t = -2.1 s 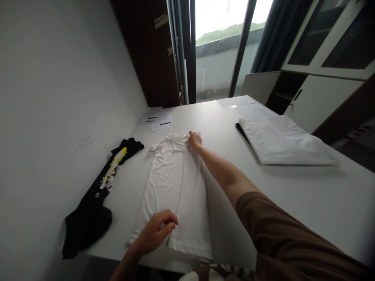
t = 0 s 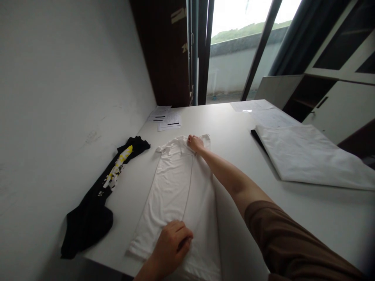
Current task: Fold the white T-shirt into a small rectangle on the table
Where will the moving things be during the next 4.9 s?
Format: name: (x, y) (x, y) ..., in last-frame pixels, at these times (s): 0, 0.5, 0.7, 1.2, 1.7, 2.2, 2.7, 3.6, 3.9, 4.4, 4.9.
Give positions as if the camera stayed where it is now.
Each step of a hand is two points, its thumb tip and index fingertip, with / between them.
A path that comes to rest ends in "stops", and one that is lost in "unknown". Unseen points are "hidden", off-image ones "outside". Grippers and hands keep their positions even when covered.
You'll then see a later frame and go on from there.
white T-shirt: (180, 195) (177, 196) (176, 198) (173, 204) (191, 215) (205, 210) (208, 201) (208, 201) (208, 201) (210, 206) (212, 200)
left hand: (190, 238)/(193, 242) (149, 217)/(146, 205) (147, 219)/(144, 207) (148, 221)/(148, 206) (205, 266)/(218, 259) (221, 270)/(230, 257) (211, 199)/(214, 186) (229, 228)/(233, 208) (216, 207)/(223, 198) (198, 184)/(203, 184) (195, 179)/(200, 180)
right hand: (189, 140)/(189, 140) (167, 148)/(164, 144) (164, 148)/(164, 148) (168, 131)/(166, 133) (199, 134)/(198, 132) (206, 138)/(206, 139) (199, 151)/(200, 148) (199, 151)/(196, 148) (211, 168)/(205, 163) (225, 242)/(209, 219) (206, 235)/(194, 220)

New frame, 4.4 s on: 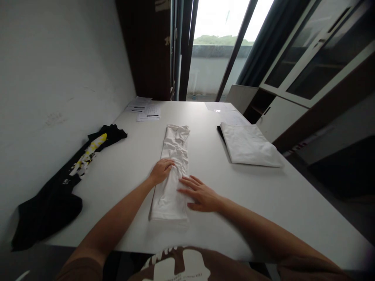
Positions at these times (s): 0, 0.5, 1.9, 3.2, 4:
white T-shirt: (174, 167) (178, 167) (179, 166) (173, 159) (171, 156)
left hand: (171, 166)/(176, 166) (169, 162)/(173, 163) (169, 145)/(169, 144) (174, 147)/(173, 141) (179, 181)/(187, 171)
right hand: (188, 206)/(178, 191) (174, 204)/(165, 194) (176, 143)/(175, 145) (179, 147)/(177, 142) (177, 145)/(176, 140)

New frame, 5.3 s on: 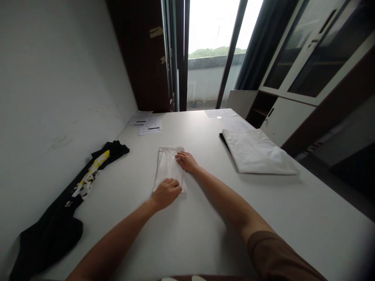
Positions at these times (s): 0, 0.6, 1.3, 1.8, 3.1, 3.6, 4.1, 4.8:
left hand: (180, 191)/(179, 193) (172, 190)/(177, 189) (183, 194)/(181, 196) (179, 190)/(182, 185) (178, 188)/(176, 174) (172, 183)/(167, 169) (166, 177)/(160, 167) (166, 178)/(161, 166)
right hand: (177, 160)/(174, 157) (177, 160)/(175, 156) (178, 161)/(175, 157) (174, 165)/(168, 162) (176, 164)/(173, 157) (174, 167)/(171, 160) (173, 170)/(168, 165) (171, 171)/(167, 168)

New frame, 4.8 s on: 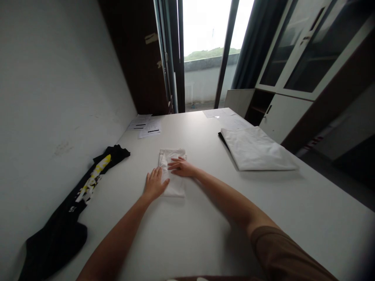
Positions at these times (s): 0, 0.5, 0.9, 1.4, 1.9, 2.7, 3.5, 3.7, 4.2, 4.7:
white T-shirt: (172, 173) (172, 173) (172, 173) (172, 173) (172, 173) (172, 173) (172, 173) (173, 174) (178, 179) (180, 183)
left hand: (168, 179)/(162, 168) (167, 179)/(162, 168) (167, 178)/(162, 168) (167, 179)/(162, 168) (167, 179)/(162, 168) (167, 179)/(162, 168) (167, 179)/(163, 168) (168, 180)/(166, 169) (173, 187)/(174, 174) (174, 187)/(177, 176)
right hand: (172, 172)/(168, 169) (171, 172)/(166, 171) (171, 173)/(168, 173) (172, 171)/(168, 167) (172, 169)/(168, 163) (172, 169)/(169, 163) (173, 166)/(171, 162) (176, 162)/(173, 161) (178, 161)/(176, 158) (181, 159)/(179, 156)

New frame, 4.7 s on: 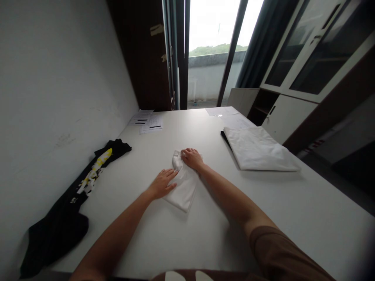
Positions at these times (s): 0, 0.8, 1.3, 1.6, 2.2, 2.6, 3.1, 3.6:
white T-shirt: (182, 180) (185, 180) (183, 176) (173, 167) (173, 168) (168, 169) stops
left hand: (176, 184)/(179, 173) (183, 191)/(186, 179) (185, 191)/(187, 177) (176, 181)/(177, 170) (187, 197)/(191, 188) (182, 187)/(181, 187) (180, 183)/(179, 186) (183, 188)/(182, 191)
right hand: (182, 156)/(181, 152) (183, 156)/(182, 153) (192, 148)/(192, 146) (186, 153)/(186, 150) (179, 158)/(178, 153) (176, 162)/(173, 157) (176, 160)/(172, 158) (172, 163)/(169, 158)

